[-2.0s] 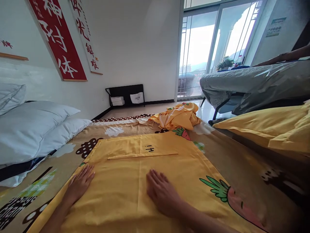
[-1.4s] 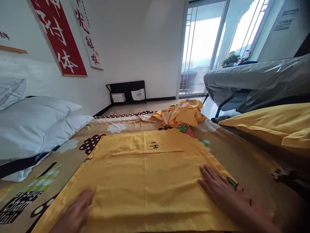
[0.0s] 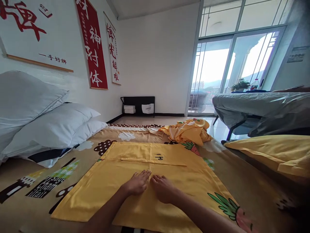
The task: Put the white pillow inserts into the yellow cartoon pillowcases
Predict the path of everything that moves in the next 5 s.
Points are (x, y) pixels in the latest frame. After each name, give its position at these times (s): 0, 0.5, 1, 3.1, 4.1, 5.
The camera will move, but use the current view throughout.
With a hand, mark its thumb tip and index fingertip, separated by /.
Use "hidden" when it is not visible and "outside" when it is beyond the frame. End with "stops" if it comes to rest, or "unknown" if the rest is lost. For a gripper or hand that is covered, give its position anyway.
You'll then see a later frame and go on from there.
left hand: (146, 184)/(151, 173) (153, 166)/(153, 158) (153, 159)/(153, 158) (122, 152)/(122, 147) (122, 152)/(122, 148) (119, 148)/(119, 145)
right hand: (158, 192)/(152, 183) (136, 211)/(133, 200) unknown

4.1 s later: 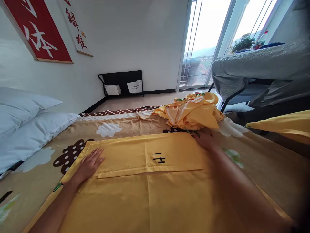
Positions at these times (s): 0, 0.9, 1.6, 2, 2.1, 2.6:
left hand: (102, 158)/(103, 150) (97, 152)/(97, 146) (135, 158)/(135, 148) (94, 168)/(97, 159) (79, 171)/(82, 164) (148, 177)/(151, 164)

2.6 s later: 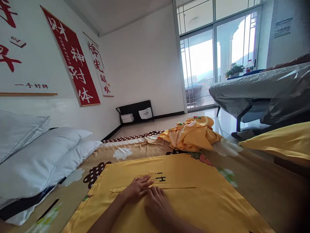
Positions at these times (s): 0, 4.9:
left hand: (150, 191)/(154, 182) outside

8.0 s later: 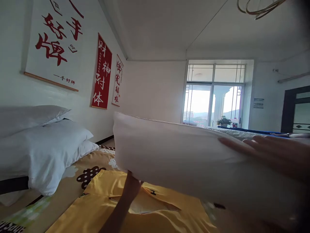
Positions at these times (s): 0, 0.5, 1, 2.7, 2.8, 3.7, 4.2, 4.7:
yellow cartoon pillowcase: (136, 210) (136, 210) (136, 210) (136, 210) (136, 210) (136, 210) (103, 220) (95, 227)
white pillow insert: (194, 165) (197, 183) (204, 192) (214, 200) (212, 202) (204, 205) (201, 206) (183, 200)
left hand: (135, 168)/(141, 166) (129, 181)/(130, 173) (137, 199)/(131, 177) (147, 165)/(146, 166) (148, 169)/(146, 168) (142, 232)/(144, 211) (139, 228)/(143, 224) (126, 201)/(127, 197)

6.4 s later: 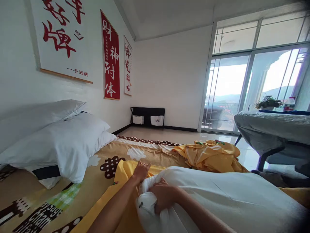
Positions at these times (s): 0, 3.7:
yellow cartoon pillowcase: (121, 197) (133, 199)
white pillow insert: (223, 201) (231, 208)
left hand: (147, 169)/(150, 167) (141, 175)/(141, 173)

